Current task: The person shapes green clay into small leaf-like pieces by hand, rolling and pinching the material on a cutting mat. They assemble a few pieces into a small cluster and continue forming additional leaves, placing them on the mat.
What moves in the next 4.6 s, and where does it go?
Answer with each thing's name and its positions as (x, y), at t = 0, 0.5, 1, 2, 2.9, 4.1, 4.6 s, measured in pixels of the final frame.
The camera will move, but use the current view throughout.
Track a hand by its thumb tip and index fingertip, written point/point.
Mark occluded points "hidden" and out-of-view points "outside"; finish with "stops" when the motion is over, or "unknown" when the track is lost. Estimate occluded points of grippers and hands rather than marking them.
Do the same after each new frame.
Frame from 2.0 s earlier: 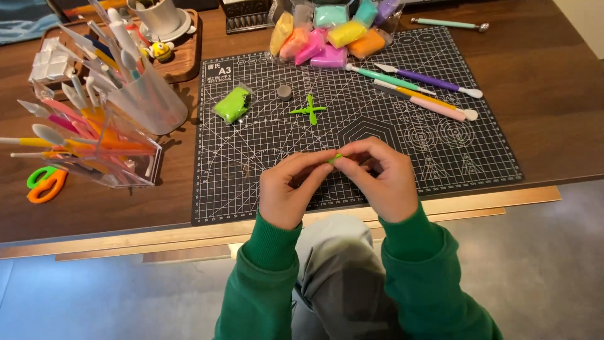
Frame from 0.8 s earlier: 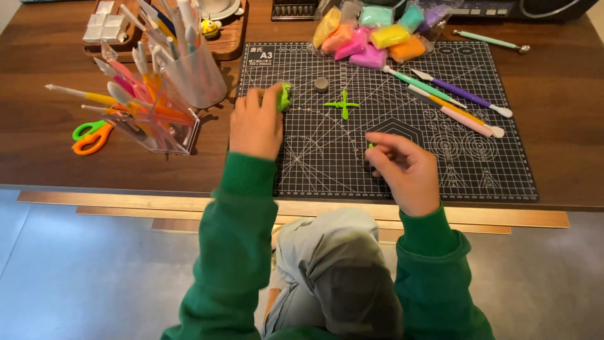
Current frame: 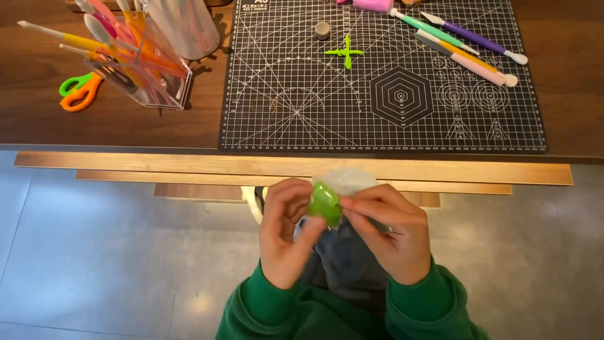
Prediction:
bag of green clay: (325, 204) (335, 229) (315, 232) (322, 225) hidden (274, 44) (274, 44)
small lump of green clay: hidden hidden hidden (388, 202) hidden (358, 239) (361, 276)
left hand: (319, 218)/(311, 191) (329, 219)/(331, 210) (315, 221)/(308, 214) (308, 209)/(323, 198) (293, 15)/(288, 21) (363, 263)/(368, 235) (367, 298)/(367, 293)
right hand: (350, 211)/(341, 200) (346, 226)/(342, 213) (324, 230)/(329, 214) (386, 213)/(388, 196) (422, 130)/(425, 148) (365, 222)/(366, 207) (370, 247)/(359, 249)

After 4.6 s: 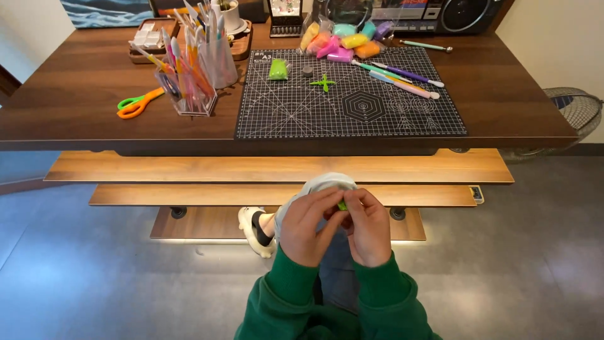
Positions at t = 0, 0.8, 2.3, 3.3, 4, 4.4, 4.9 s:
small lump of green clay: (343, 204) (336, 199) (343, 209) (342, 211) (334, 210) (343, 198) (329, 172)
left hand: (346, 209)/(343, 192) (330, 199)/(333, 190) (343, 210)/(341, 204) (345, 216)/(333, 200) (341, 216)/(332, 206) (340, 204)/(340, 199) (311, 155)/(314, 132)
right hand: (349, 194)/(341, 197) (344, 201)/(334, 199) (354, 201)/(347, 204) (348, 205)/(337, 211) (348, 202)/(336, 197) (343, 201)/(341, 194) (327, 173)/(329, 145)

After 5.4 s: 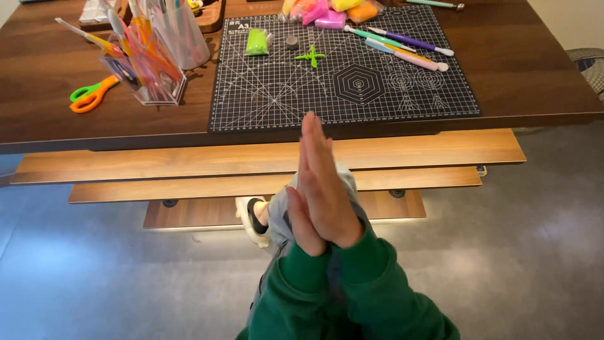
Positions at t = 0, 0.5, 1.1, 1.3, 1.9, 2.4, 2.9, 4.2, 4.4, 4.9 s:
small lump of green clay: (302, 189) (291, 205) hidden hidden hidden hidden (296, 194) hidden hidden (311, 175)
left hand: (264, 171)/(280, 138) (263, 171)/(284, 144) (273, 169)/(299, 148) (277, 188)/(292, 157) (282, 164)/(315, 142) (289, 172)/(298, 176) (255, 167)/(289, 135) (287, 193)/(289, 149) (285, 185)/(303, 142) (283, 175)/(327, 157)
right hand: (308, 171)/(308, 121) (331, 213)/(317, 163) (271, 184)/(285, 153) (281, 193)/(294, 145) (278, 132)/(284, 80) (250, 197)/(250, 146) (336, 163)/(315, 144) (271, 212)/(286, 160) (243, 276)/(232, 212) (302, 130)/(309, 94)

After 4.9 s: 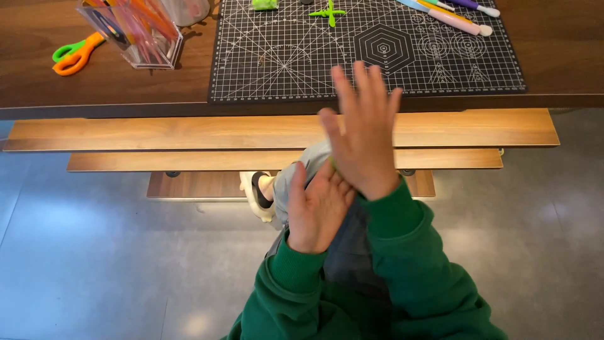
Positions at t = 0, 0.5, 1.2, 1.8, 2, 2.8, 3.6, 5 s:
small lump of green clay: (333, 164) (328, 163) (346, 186) (342, 194) (344, 194) (342, 198) (343, 198) (275, 178)
left hand: (301, 164)/(351, 143) (285, 158)/(334, 138) (334, 188)/(345, 173) (340, 200)/(335, 178) (341, 197)/(337, 184) (343, 200)/(345, 187) (337, 202)/(340, 185) (289, 178)/(287, 166)
right hand: (327, 113)/(335, 68) (341, 151)/(340, 129) (348, 189)/(348, 179) (338, 199)/(343, 191) (339, 199)/(345, 187) (344, 201)/(354, 197) (349, 202)/(358, 198) (389, 60)/(390, 60)

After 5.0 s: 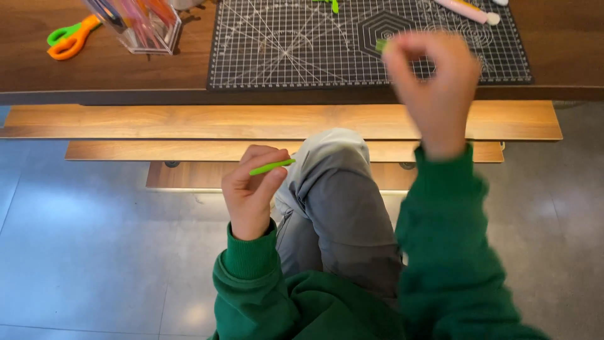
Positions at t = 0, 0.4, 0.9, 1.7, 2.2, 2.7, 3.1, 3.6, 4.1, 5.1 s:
small lump of green clay: (272, 166) (280, 154) (330, 174) (351, 173) (345, 175) (335, 178) (338, 178) (335, 184) (338, 179) (342, 176)
green clay leaf: (381, 44) (400, 21) stops
left hand: (286, 167)/(285, 154) (292, 159)/(291, 140) (339, 177)/(341, 157) (347, 194)/(343, 161) (341, 185)/(341, 156) (333, 176)/(334, 168) (341, 184)/(343, 165) (338, 185)/(333, 178) (337, 182)/(339, 172) (332, 174)/(336, 167)
right hand: (391, 45)/(392, 46) (456, 34)/(448, 15) (334, 175)/(323, 173) (350, 174)/(343, 176) (354, 168)/(341, 182) (332, 188)/(333, 174) (347, 175)/(338, 189) (333, 195)/(335, 179) (343, 183)/(335, 181) (340, 181)/(338, 174)

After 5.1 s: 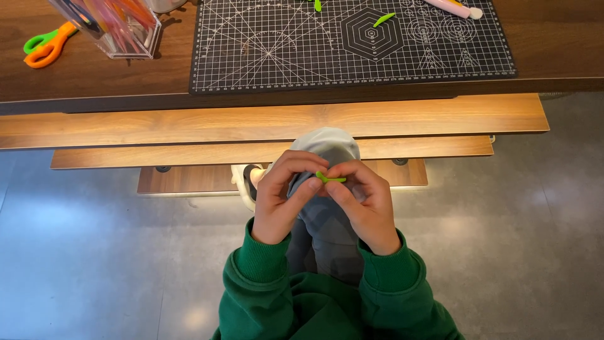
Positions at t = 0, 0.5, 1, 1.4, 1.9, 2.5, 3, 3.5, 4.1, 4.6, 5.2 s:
small lump of green clay: (329, 178) (324, 182) (312, 176) (304, 174) (252, 157) (285, 158) (311, 171) (315, 176) (320, 175) (324, 175) (331, 175)
green clay leaf: hidden hidden hidden hidden (358, 99) (361, 23) stops
left hand: (318, 177)/(322, 170) (321, 182)/(329, 176) (305, 173)/(312, 169) (291, 170)/(298, 165) (249, 159)/(249, 144) (290, 160)/(284, 146) (310, 172)/(310, 161) (321, 183)/(316, 159) (318, 179)/(317, 169) (324, 178)/(323, 165) (324, 179)/(326, 167)
right hand: (327, 184)/(325, 176) (322, 189)/(321, 178) (323, 187)/(323, 179) (324, 188)/(324, 179) (366, 104)/(374, 99) (316, 135)/(309, 129) (319, 177)/(313, 167) (329, 172)/(323, 168) (332, 177)/(337, 150) (336, 173)/(328, 163) (334, 181)/(333, 163)

